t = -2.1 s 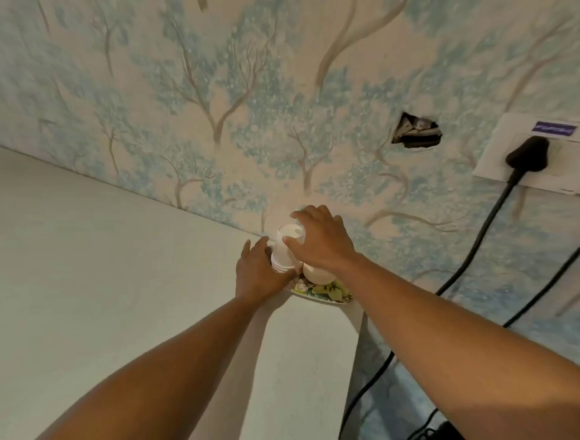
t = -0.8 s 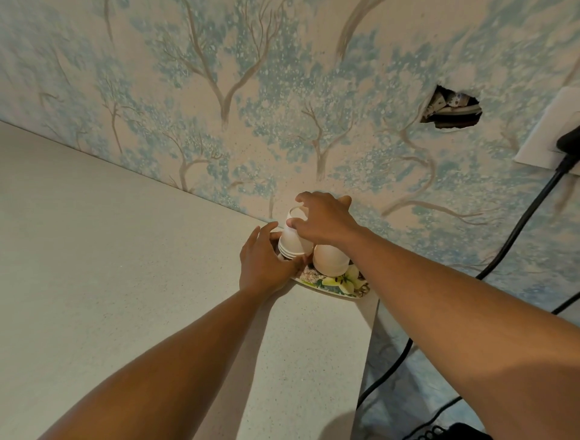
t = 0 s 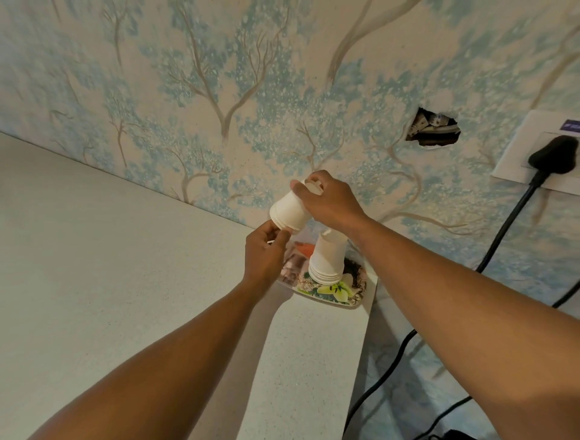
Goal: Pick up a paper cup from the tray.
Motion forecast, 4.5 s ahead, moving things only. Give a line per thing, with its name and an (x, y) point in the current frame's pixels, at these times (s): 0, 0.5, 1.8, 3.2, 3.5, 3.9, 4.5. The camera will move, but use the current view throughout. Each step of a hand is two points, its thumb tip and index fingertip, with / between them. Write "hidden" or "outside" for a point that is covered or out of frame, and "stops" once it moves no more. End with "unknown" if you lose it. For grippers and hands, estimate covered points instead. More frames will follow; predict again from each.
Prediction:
shorter stack of white paper cups: (292, 209) (304, 212) (286, 219) (289, 238) (282, 250) (286, 249) (293, 249)
single white paper cup: hidden hidden hidden (235, 242) (232, 248) (235, 248) (244, 251)
left hand: (287, 229)/(288, 220) (291, 225)/(296, 221) (271, 224)/(280, 227) (216, 250)/(220, 233) (226, 264)/(233, 241) (246, 261)/(238, 245) (252, 271)/(247, 245)
right hand: (294, 180)/(306, 179) (316, 181)/(317, 189) (268, 230)/(280, 203) (294, 250)/(289, 212) (293, 255)/(283, 225) (298, 244)/(291, 227) (290, 221)/(288, 200)

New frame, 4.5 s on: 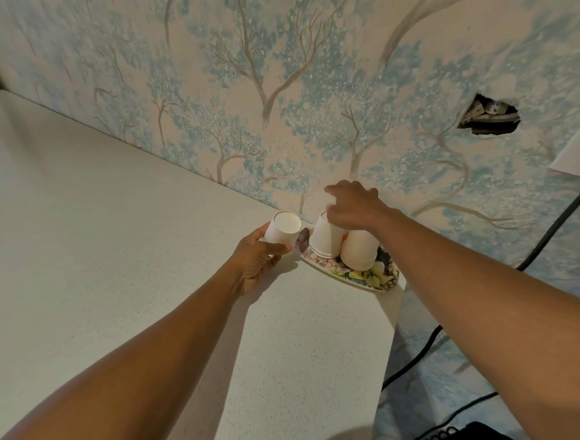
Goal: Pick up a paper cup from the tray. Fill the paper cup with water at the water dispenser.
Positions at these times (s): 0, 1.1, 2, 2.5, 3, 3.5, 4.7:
single white paper cup: (282, 231) outside outside outside outside outside outside
left hand: (289, 251)/(285, 226) outside outside outside outside outside outside
right hand: (328, 205)/(326, 185) outside outside outside outside outside outside

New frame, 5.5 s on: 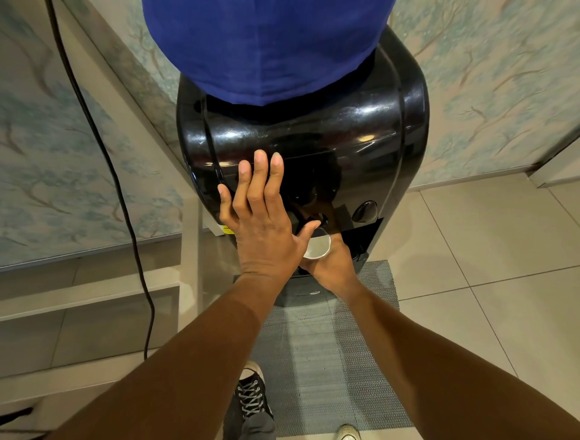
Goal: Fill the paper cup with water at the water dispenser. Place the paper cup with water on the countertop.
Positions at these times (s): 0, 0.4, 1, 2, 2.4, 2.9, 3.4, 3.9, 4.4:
single white paper cup: (317, 246) (317, 244) (319, 244) (319, 245) (318, 244) (317, 249) (316, 266) (301, 250) (160, 122)
left hand: (319, 219)/(265, 157) (318, 218)/(266, 158) (319, 219)/(267, 157) (318, 220)/(268, 158) (318, 220)/(268, 158) (323, 227)/(270, 157) (319, 234)/(271, 161) (299, 166)/(259, 141) unknown
right hand: (292, 258)/(312, 227) (295, 257)/(313, 232) (296, 259)/(317, 229) (299, 259)/(318, 231) (298, 259)/(314, 232) (297, 266)/(315, 235) (302, 290)/(315, 252) (275, 292)/(294, 223) (81, 247)/(162, 66)

